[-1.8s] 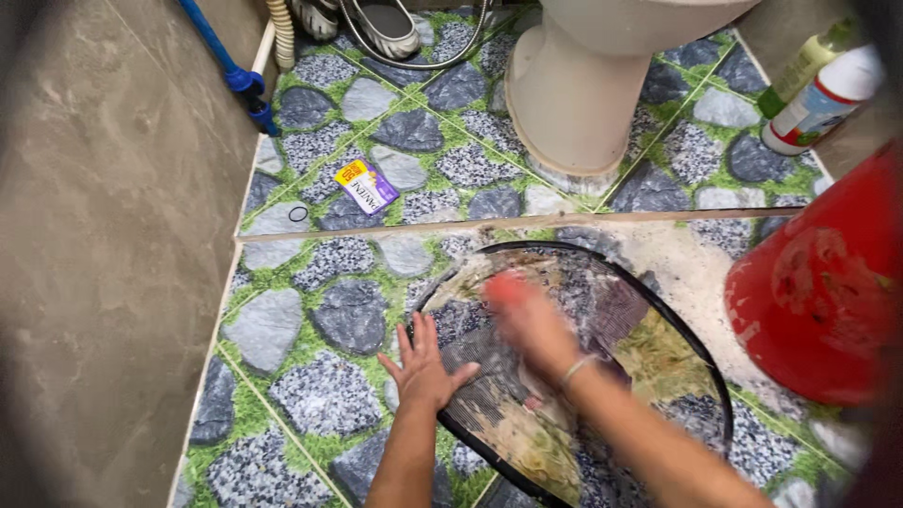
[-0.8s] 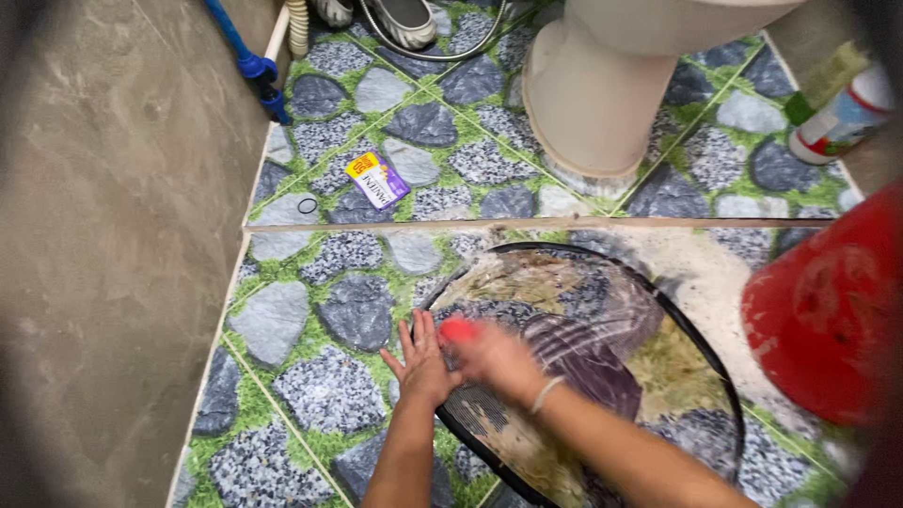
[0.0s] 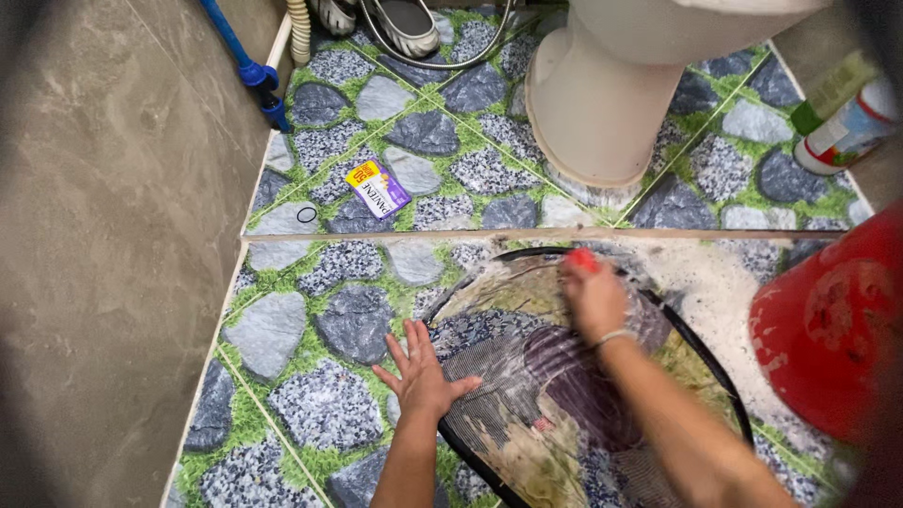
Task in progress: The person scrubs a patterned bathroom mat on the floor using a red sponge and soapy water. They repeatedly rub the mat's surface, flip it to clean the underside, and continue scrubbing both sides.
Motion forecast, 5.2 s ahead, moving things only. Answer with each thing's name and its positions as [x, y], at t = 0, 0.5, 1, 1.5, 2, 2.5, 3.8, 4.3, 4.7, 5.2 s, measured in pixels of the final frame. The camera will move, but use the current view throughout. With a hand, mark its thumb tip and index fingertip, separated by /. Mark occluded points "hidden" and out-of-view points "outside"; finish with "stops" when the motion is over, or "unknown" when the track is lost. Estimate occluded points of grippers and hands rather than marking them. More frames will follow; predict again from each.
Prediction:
red scrub brush: [581, 264] [530, 260] [472, 297] [436, 334] [443, 307] [472, 275] [449, 322] [474, 349] [474, 344] [474, 309]
left hand: [482, 387]/[414, 323] [482, 381]/[409, 323] [488, 379]/[400, 329] [490, 378]/[399, 333] [488, 371]/[404, 330] [491, 377]/[401, 332] [485, 385]/[433, 322] stops
right hand: [551, 279]/[546, 276] [514, 285]/[516, 277] [477, 307]/[473, 302] [452, 331]/[440, 312] [455, 330]/[443, 313] [472, 302]/[466, 295] [469, 324]/[467, 313] [491, 339]/[497, 328] [491, 337]/[489, 326] [490, 330]/[476, 315]

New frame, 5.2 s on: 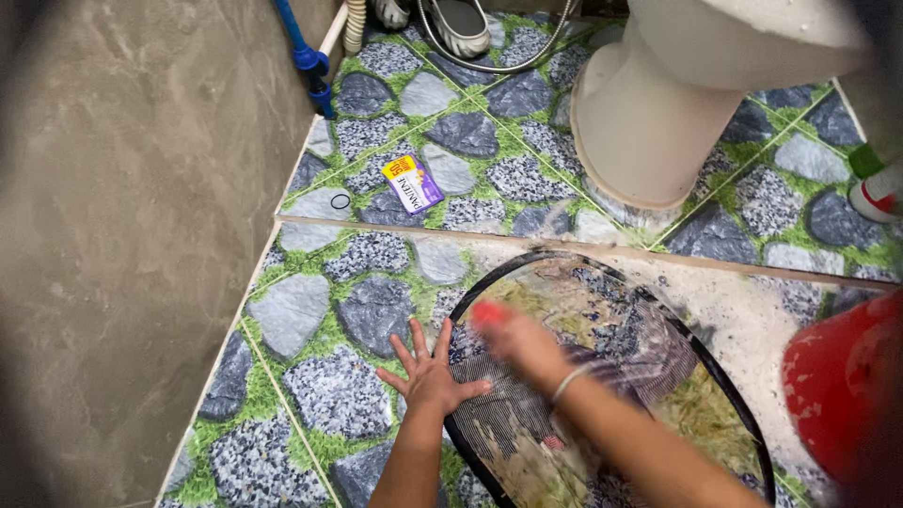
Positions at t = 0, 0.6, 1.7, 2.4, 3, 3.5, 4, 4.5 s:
oval patchwork mat with black trim: [604, 395] [604, 395] [604, 395] [584, 404] [572, 397] stops
red scrub brush: [490, 316] [580, 266] [602, 282] [622, 395] [559, 320] [573, 285] [597, 306] [619, 332]
left hand: [489, 394]/[445, 319] [493, 393]/[440, 322] [485, 389]/[444, 316] [446, 321]/[436, 315] [406, 379]/[390, 334] [418, 387]/[405, 331] [418, 385]/[416, 325] [431, 401]/[416, 325]
right hand: [504, 339]/[491, 322] [562, 278]/[555, 279] [589, 291]/[594, 277] [599, 414]/[646, 397] [561, 339]/[573, 304] [544, 297]/[541, 281] [564, 314]/[562, 304] [591, 328]/[587, 316]

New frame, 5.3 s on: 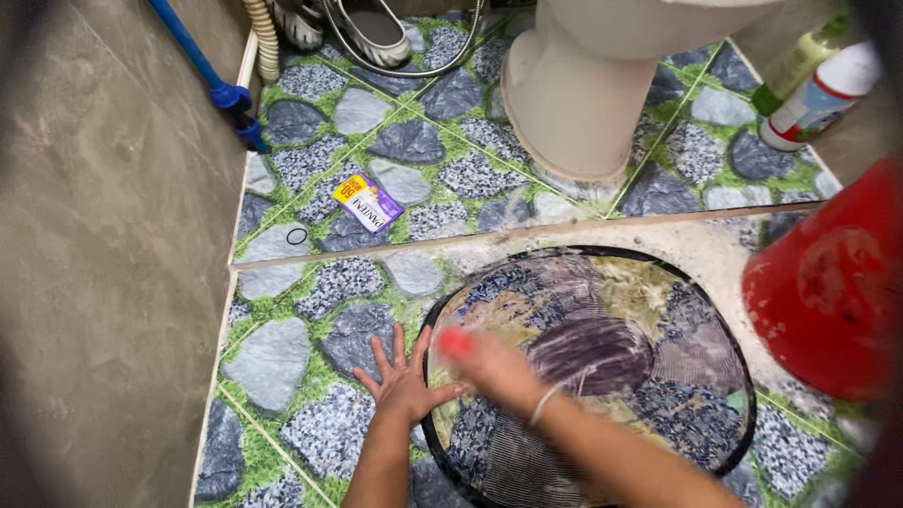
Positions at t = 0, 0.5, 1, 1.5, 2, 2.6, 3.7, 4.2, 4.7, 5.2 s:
red scrub brush: [456, 344] [454, 321] [447, 304] [456, 286] [459, 284] [513, 261] [486, 345] [450, 352] [490, 320] [629, 284]
right hand: [470, 348]/[472, 331] [465, 322]/[477, 326] [451, 305]/[443, 289] [459, 298]/[457, 294] [467, 292]/[472, 285] [520, 290]/[516, 282] [502, 358]/[496, 347] [467, 365]/[467, 357] [495, 338]/[492, 320] [601, 293]/[599, 290]

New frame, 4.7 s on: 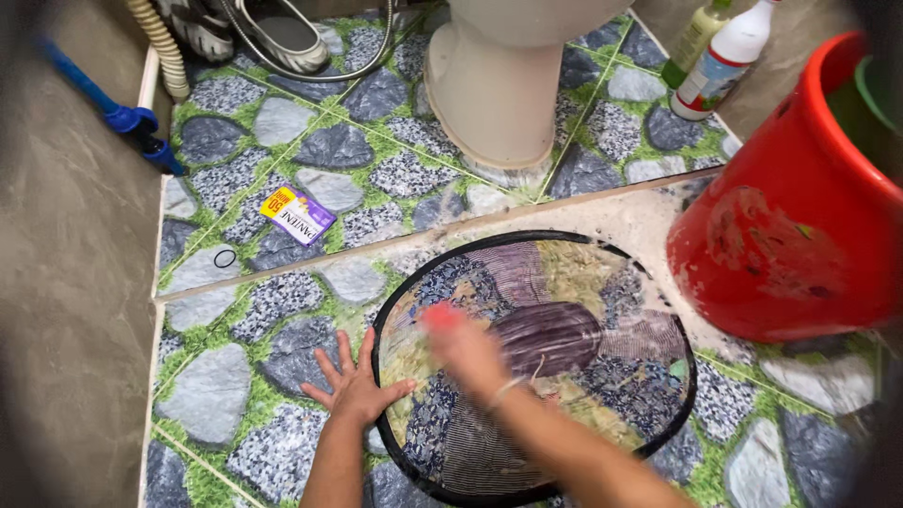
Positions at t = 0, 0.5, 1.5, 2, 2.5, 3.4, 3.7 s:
oval patchwork mat with black trim: [539, 353] [539, 353] [539, 353] [539, 353] [539, 353] [483, 366] [460, 367]
red scrub brush: [440, 317] [567, 263] [462, 275] [411, 290] [392, 301] [469, 310] [444, 320]
left hand: [417, 389]/[369, 331] [417, 386]/[369, 330] [418, 392]/[372, 334] [418, 390]/[382, 333] [419, 386]/[381, 331] [313, 397]/[307, 393] [419, 334]/[398, 324]
right hand: [446, 334]/[442, 316] [543, 275]/[542, 273] [464, 305]/[443, 288] [427, 311]/[416, 294] [403, 308]/[399, 304] [485, 339]/[492, 295] [541, 323]/[559, 290]

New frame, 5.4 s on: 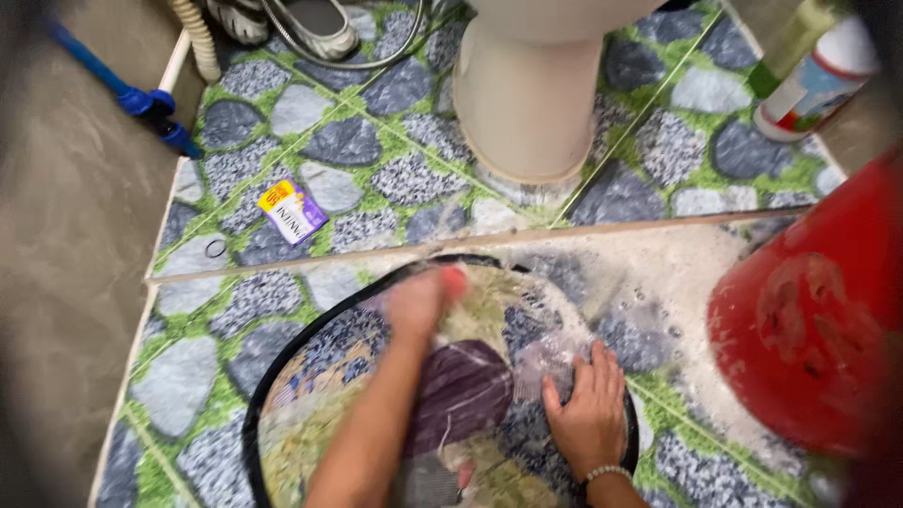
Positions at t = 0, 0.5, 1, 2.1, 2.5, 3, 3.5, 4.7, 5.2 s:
red scrub brush: [450, 282] [481, 263] [499, 259] [487, 263] [421, 267] [362, 283] [415, 279] [597, 314] [573, 289]
left hand: [454, 286]/[450, 285] [483, 269]/[491, 273] [502, 261]/[488, 267] [489, 263]/[493, 270] [425, 261]/[412, 277] [386, 280]/[370, 289] [425, 279]/[429, 280] [571, 313]/[567, 313] [556, 297]/[547, 294]
right hand: [548, 380]/[580, 358] [546, 374]/[579, 362] [549, 374]/[577, 367] [552, 376]/[572, 348] [549, 377]/[570, 350] [554, 376]/[573, 350] [556, 375]/[577, 350] [579, 382]/[601, 345] [581, 382]/[602, 347]

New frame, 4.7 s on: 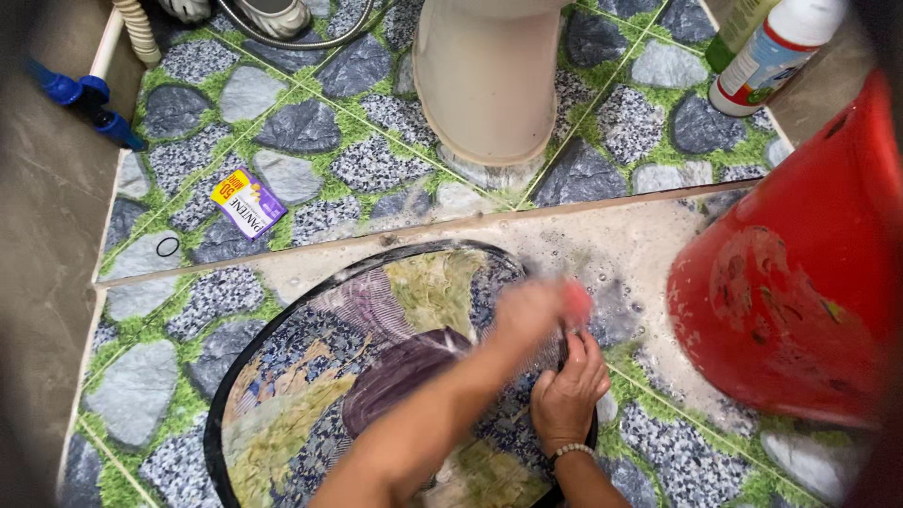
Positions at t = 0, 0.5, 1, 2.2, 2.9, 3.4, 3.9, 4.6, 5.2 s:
red scrub brush: [573, 301] [548, 277] [469, 248] [466, 376] [532, 396] [605, 398] [629, 383] [433, 478] outside
left hand: [547, 301]/[543, 300] [532, 285]/[523, 282] [477, 259]/[462, 244] [386, 507]/[322, 394] [397, 483]/[343, 395] outside/[357, 404] outside/[390, 422] outside/[376, 443] outside/[321, 493]
right hand: [556, 370]/[577, 333] [558, 370]/[578, 334] [554, 365]/[569, 337] [456, 395]/[452, 380] [518, 403]/[512, 392] [569, 408]/[566, 370] [586, 386]/[587, 383] [463, 492]/[459, 453] outside/[372, 502]

